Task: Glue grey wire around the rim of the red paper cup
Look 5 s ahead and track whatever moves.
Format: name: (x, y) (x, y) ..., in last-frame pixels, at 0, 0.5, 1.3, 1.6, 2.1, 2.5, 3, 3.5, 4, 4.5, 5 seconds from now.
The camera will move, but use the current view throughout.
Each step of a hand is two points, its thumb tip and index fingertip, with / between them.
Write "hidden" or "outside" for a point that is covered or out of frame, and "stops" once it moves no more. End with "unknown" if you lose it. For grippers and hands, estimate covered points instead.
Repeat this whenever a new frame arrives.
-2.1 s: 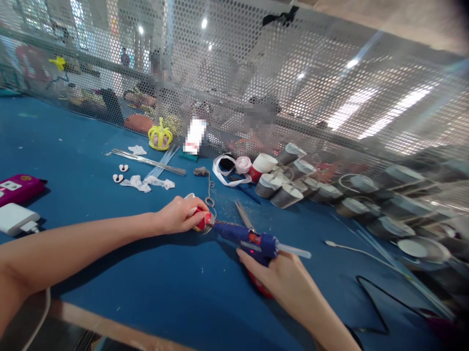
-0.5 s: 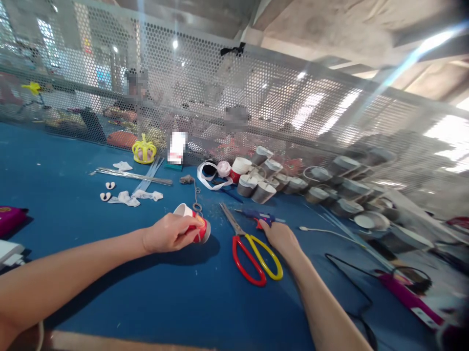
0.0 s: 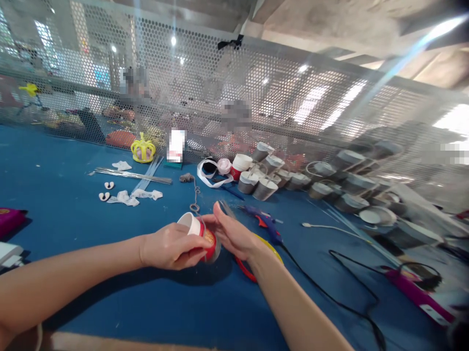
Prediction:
red paper cup: (201, 239) (201, 238) (205, 246) (204, 244) (205, 246) (204, 241) (200, 233) (198, 218) (194, 219) (197, 230) (191, 218)
grey wire cord: (195, 207) (204, 213) (206, 217) (206, 217) (204, 216) (202, 214) (197, 205) (197, 197) (195, 194) (195, 201) (194, 197)
left hand: (203, 249)/(209, 246) (200, 233)/(208, 229) (202, 246)/(212, 248) (202, 247)/(212, 248) (202, 247)/(211, 249) (202, 245)/(211, 243) (197, 228)/(209, 224) (200, 238)/(209, 223) (199, 213)/(201, 203) (201, 224)/(209, 221) (192, 208)/(195, 210)
right hand: (210, 204)/(193, 225) (228, 201)/(224, 211) (214, 208)/(214, 221) (218, 207)/(217, 219) (210, 212)/(211, 225) (204, 215)/(207, 227) (197, 223)/(203, 230) (216, 209)/(215, 221) (212, 211)/(214, 221) (215, 208)/(197, 212) (268, 205)/(268, 209)

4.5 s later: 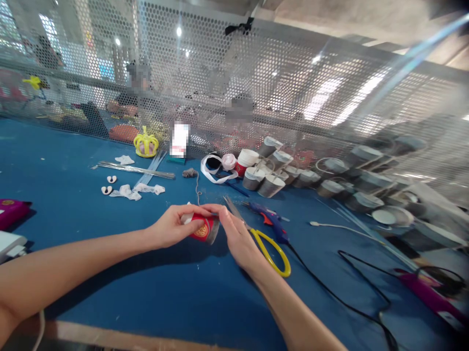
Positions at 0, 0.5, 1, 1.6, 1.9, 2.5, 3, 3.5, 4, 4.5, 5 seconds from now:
red paper cup: (200, 226) (195, 214) (194, 215) (190, 216) stops
blue hot glue gun: (270, 218) (270, 218) (276, 200) (236, 220) (234, 222) (228, 227) (228, 229) (231, 228) (233, 223) (235, 223) (229, 231)
left hand: (204, 221)/(213, 217) (195, 204)/(198, 206) (195, 207)/(200, 208) (194, 206)/(198, 210) (193, 206)/(197, 210) (192, 206)/(196, 208) (192, 206)/(197, 209) (192, 208)/(199, 210) (193, 211)/(198, 214) (193, 211)/(199, 214) (191, 206)/(196, 209)
right hand: (220, 205)/(201, 208) (275, 202)/(276, 207) (269, 211)/(272, 211) (228, 231)/(234, 243) (227, 234)/(235, 247) (228, 236)/(235, 250) (231, 237)/(235, 248) (230, 235)/(234, 247) (229, 230)/(236, 242) (229, 234)/(238, 247) (229, 238)/(239, 251)

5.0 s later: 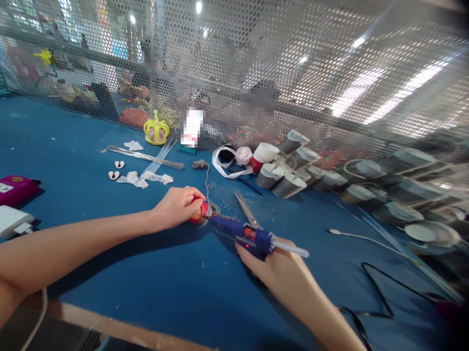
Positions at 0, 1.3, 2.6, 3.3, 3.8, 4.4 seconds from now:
red paper cup: (197, 209) (198, 208) (200, 207) (209, 213) (216, 231) (214, 230)
blue hot glue gun: (246, 235) (248, 231) (309, 198) (305, 210) (301, 225) (301, 225)
grey wire cord: (208, 187) (208, 187) (208, 187) (208, 187) (208, 187) (223, 203)
left hand: (200, 200)/(205, 203) (200, 200)/(205, 204) (200, 198)/(205, 200) (208, 218)/(219, 216) (214, 243)/(227, 243) (214, 220)/(222, 222)
right hand: (241, 239)/(251, 255) (240, 236)/(245, 248) (288, 202)/(294, 205) (266, 197)/(256, 210) (246, 198)/(210, 208) (250, 205)/(244, 212)

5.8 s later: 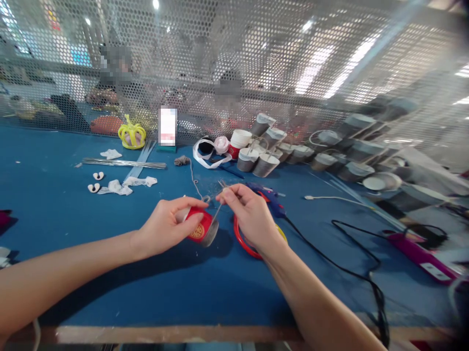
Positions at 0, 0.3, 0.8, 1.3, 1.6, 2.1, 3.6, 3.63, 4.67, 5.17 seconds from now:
red paper cup: (199, 224) (197, 225) (201, 226) (201, 224) (200, 223) (201, 224) (193, 205) (193, 205) (191, 209) (189, 210)
grey wire cord: (207, 199) (205, 198) (206, 201) (205, 201) (205, 200) (205, 201) (195, 184) stops
left hand: (201, 214)/(206, 208) (201, 211)/(206, 208) (200, 220)/(210, 215) (198, 224)/(210, 218) (199, 223)/(210, 217) (200, 224)/(211, 220) (196, 211)/(203, 197) (197, 212)/(204, 197) (196, 201)/(201, 198) (193, 198)/(197, 195)
right hand: (222, 189)/(221, 199) (224, 188)/(223, 197) (217, 192)/(217, 203) (210, 199)/(211, 209) (212, 196)/(214, 207) (216, 195)/(217, 206) (214, 195)/(213, 211) (212, 197)/(213, 211) (203, 209)/(208, 209) (203, 211)/(207, 209)

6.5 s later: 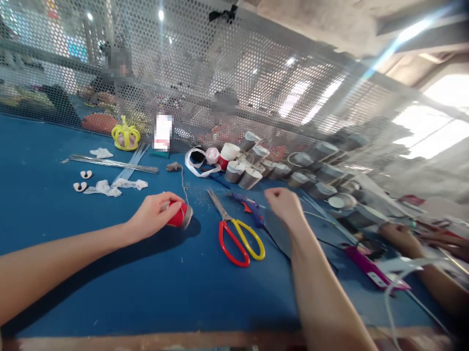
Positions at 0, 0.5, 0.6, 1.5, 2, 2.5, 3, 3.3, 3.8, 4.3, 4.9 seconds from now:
blue hot glue gun: (251, 207) (253, 190) (255, 192) (221, 218) (220, 223) (222, 219) (222, 215) (223, 214) (222, 213) (224, 217) (224, 222)

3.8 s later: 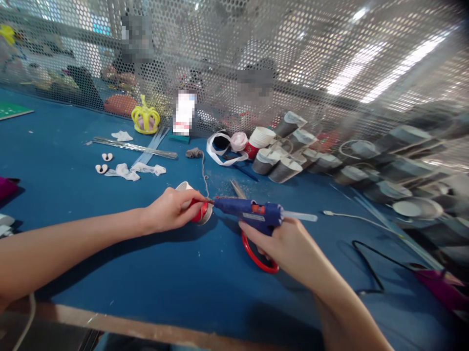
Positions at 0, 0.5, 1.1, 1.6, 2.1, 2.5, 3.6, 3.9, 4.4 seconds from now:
red paper cup: (196, 205) (196, 204) (195, 204) (195, 204) (201, 205) (206, 217) (211, 228) (209, 233) (213, 238)
blue hot glue gun: (254, 212) (255, 217) (254, 222) (254, 223) (310, 189) (285, 197) (309, 218) stops
grey wire cord: (206, 177) (206, 177) (206, 177) (206, 177) (206, 177) (206, 177) (233, 193) (235, 194) (225, 205)
left hand: (200, 205)/(207, 204) (201, 202)/(206, 203) (200, 199)/(205, 203) (201, 197)/(205, 202) (202, 207)/(210, 205) (207, 228)/(218, 225) (211, 228)/(222, 226) (212, 223)/(219, 221) (211, 233)/(224, 236)
right hand: (242, 221)/(252, 230) (245, 226)/(260, 240) (245, 227)/(250, 238) (245, 229)/(246, 235) (287, 195)/(292, 199) (282, 200)/(293, 211) (254, 194)/(246, 203) (257, 193)/(251, 202) (240, 195)/(238, 205)

